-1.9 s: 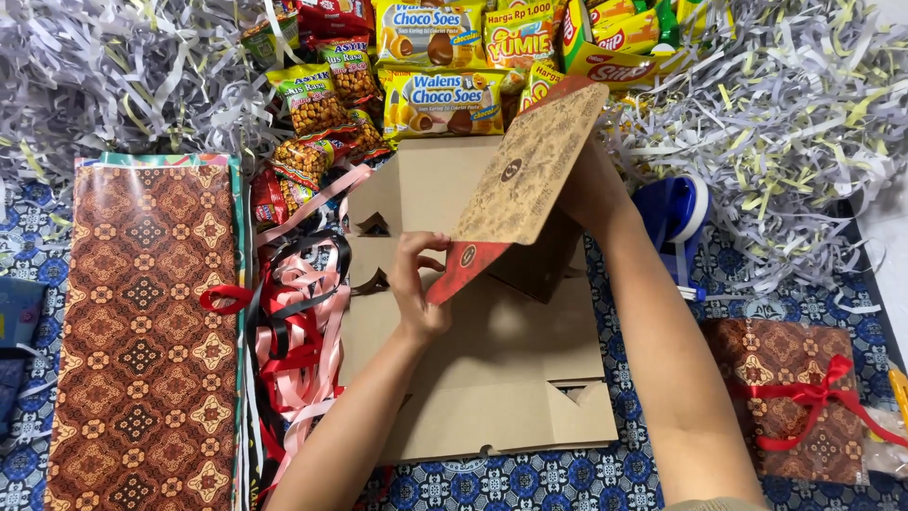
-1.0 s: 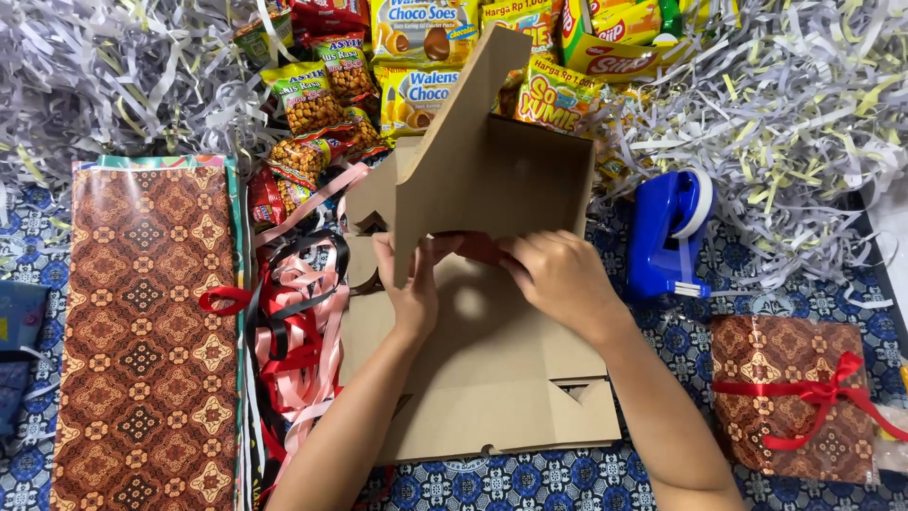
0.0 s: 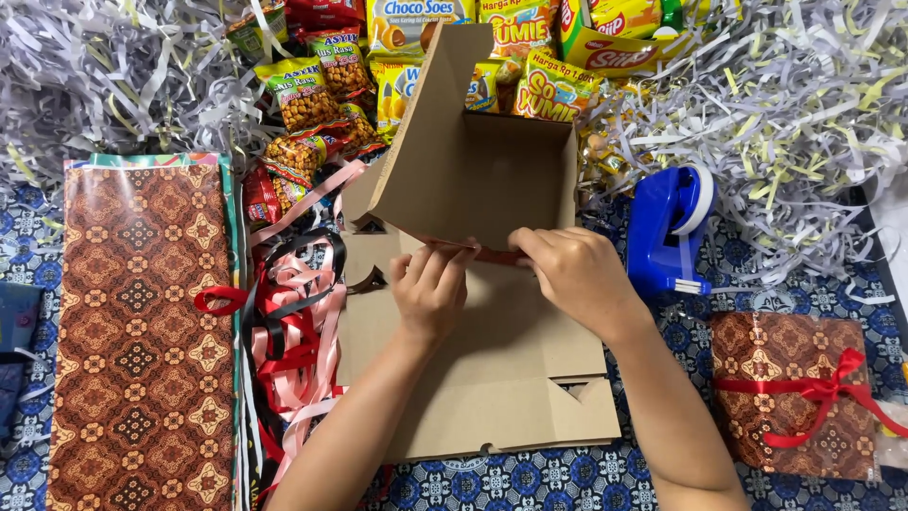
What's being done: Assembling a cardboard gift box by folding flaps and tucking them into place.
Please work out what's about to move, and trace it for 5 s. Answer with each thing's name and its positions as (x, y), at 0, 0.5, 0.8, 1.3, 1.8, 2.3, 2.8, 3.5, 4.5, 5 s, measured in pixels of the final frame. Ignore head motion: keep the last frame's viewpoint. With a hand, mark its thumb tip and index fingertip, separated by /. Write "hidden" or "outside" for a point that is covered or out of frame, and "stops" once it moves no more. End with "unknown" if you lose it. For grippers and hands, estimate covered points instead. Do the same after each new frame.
left hand: (457, 250)/(471, 251) (455, 253)/(470, 250) (458, 254)/(477, 258) (457, 255)/(471, 259) (452, 256)/(479, 253) (475, 257)/(486, 263) (451, 263)/(471, 272) (456, 260)/(482, 266) (489, 266)/(492, 272) (488, 261)/(488, 264)

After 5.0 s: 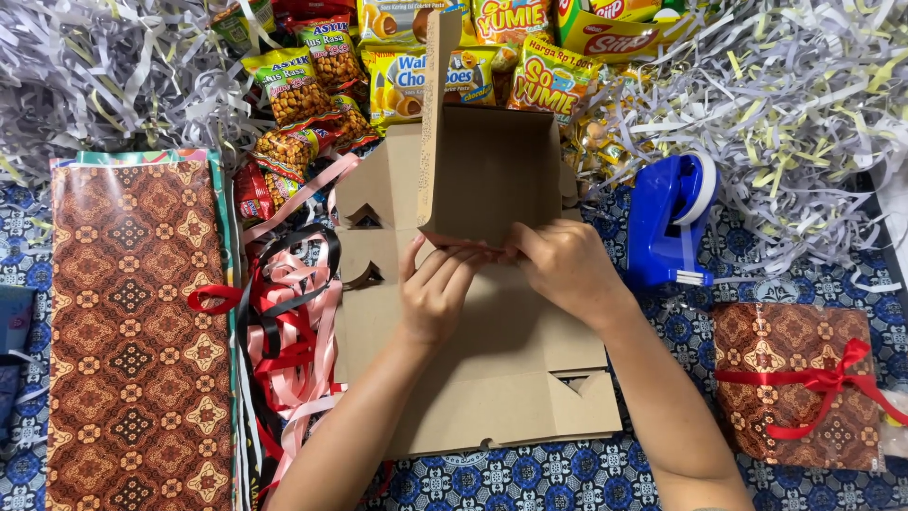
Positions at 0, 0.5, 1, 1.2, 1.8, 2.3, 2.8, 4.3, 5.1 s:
small patterned cardboard gift box: (485, 165) (484, 166) (486, 165) (486, 163) (475, 161) (482, 180) (487, 240) (503, 253) (498, 259)
left hand: (483, 255)/(484, 259) (485, 251)/(487, 242) (472, 252)/(480, 245) (464, 250)/(472, 245) (433, 233)/(377, 198) (402, 230)/(407, 197) (398, 225)/(424, 246) (427, 246)/(423, 250) (429, 243)/(404, 239)
right hand: (519, 236)/(516, 253) (510, 256)/(503, 243) (517, 252)/(515, 252) (507, 252)/(507, 252) (487, 260)/(482, 230) (553, 187)/(562, 145) (574, 250)/(579, 236) (523, 247)/(517, 222) (508, 236)/(519, 243)

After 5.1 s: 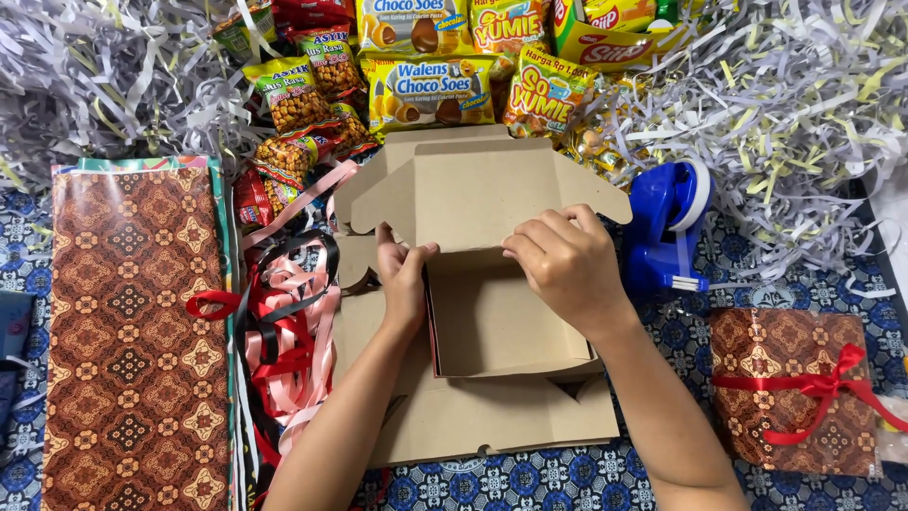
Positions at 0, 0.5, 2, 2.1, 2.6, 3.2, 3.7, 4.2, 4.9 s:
small patterned cardboard gift box: (495, 263) (495, 264) (495, 263) (494, 263) (485, 246) (483, 245) (484, 248) (485, 244) (501, 247)
left hand: (426, 247)/(402, 243) (423, 251)/(399, 254) (420, 254)/(396, 247) (422, 253)/(397, 246) (407, 254)/(389, 234) (415, 257)/(401, 239) (408, 252)/(399, 241) (386, 226)/(389, 243) (414, 217)/(369, 196)
right hand: (504, 240)/(515, 247) (505, 239)/(510, 247) (515, 234)/(514, 248) (516, 234)/(513, 249) (558, 226)/(556, 225) (548, 215)/(552, 214) (553, 213)/(554, 219) (563, 201)/(572, 186) (553, 194)/(571, 153)

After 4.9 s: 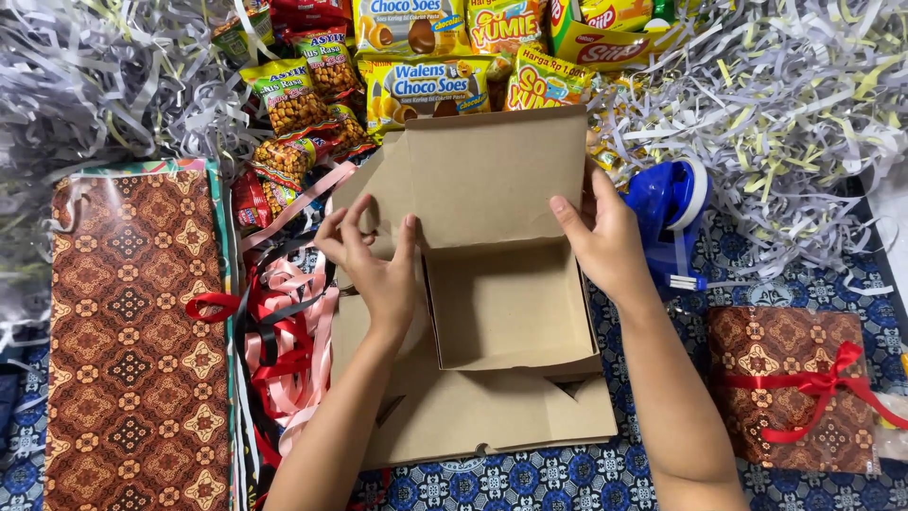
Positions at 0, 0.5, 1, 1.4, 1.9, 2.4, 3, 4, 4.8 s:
small patterned cardboard gift box: (499, 247) (495, 257) (496, 262) (493, 263) (495, 276) (508, 284) (512, 307) stops
left hand: (412, 218)/(367, 197) (425, 231)/(414, 214) (412, 222)/(414, 265) (404, 226)/(417, 215) (417, 221)/(435, 228) (431, 226)/(445, 229) (439, 238)/(453, 245) (411, 251)/(428, 245) (420, 254)/(451, 268)
right hand: (550, 194)/(568, 153) (550, 204)/(557, 181) (547, 198)/(546, 189) (545, 203)/(551, 198) (575, 200)/(581, 231) (589, 190)/(582, 219) (600, 217)/(601, 220) (585, 236)/(575, 230) (562, 249)/(575, 235)

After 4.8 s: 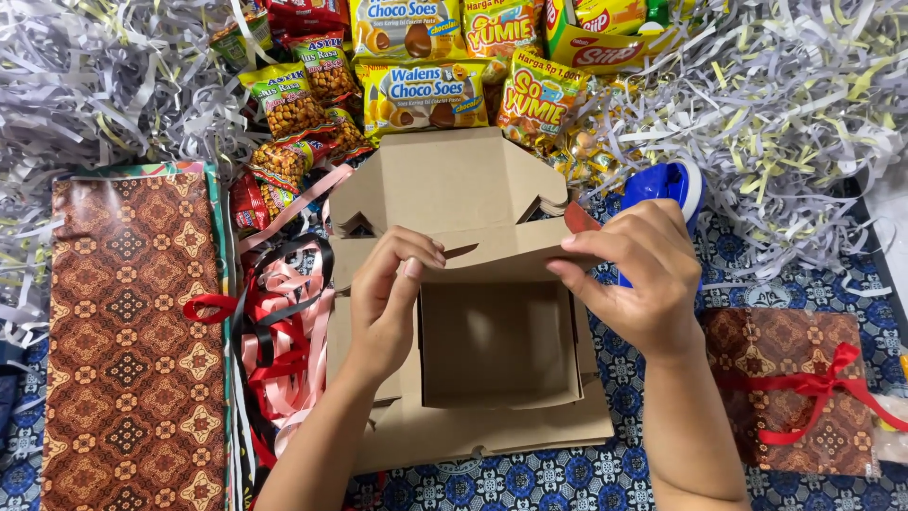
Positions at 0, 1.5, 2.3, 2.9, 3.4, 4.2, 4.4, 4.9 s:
small patterned cardboard gift box: (498, 312) (484, 210) (480, 199) (482, 199) (479, 197) (475, 199) (476, 198) (482, 200)
left hand: (412, 257)/(443, 270) (432, 268)/(443, 249) (452, 263)/(449, 233) (449, 253)/(448, 232) (449, 254)/(448, 233) (449, 199)/(398, 158) (430, 191)/(391, 158) (427, 206)/(389, 149)
right hand: (552, 252)/(564, 237) (522, 259)/(520, 231) (536, 247)/(523, 224) (530, 252)/(523, 229) (536, 254)/(539, 208) (532, 195)/(546, 143) (536, 177)/(556, 137) (541, 179)/(562, 131)

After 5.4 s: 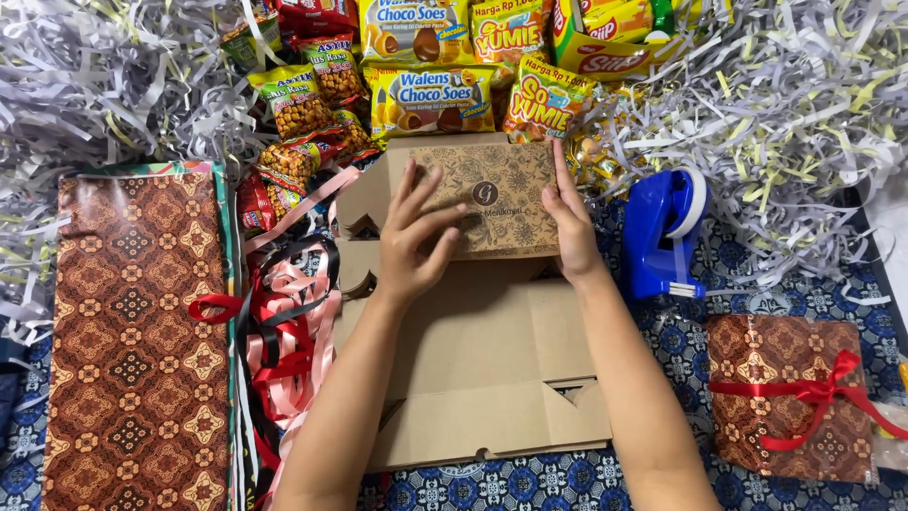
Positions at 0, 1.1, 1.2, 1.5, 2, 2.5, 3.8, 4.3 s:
small patterned cardboard gift box: (485, 200) (469, 176) stops
left hand: (461, 228)/(467, 210) (461, 222)/(453, 205) (452, 222)/(426, 185) (453, 225)/(429, 188) (457, 226)/(395, 160) (467, 234)/(418, 164) (445, 211)/(462, 203) (447, 213)/(460, 207)
right hand: (550, 190)/(558, 144) (507, 233)/(503, 204) (513, 231)/(512, 202) (512, 225)/(514, 203) (521, 208)/(551, 147) (509, 214)/(556, 143) (519, 223)/(492, 204) (510, 208)/(498, 204)

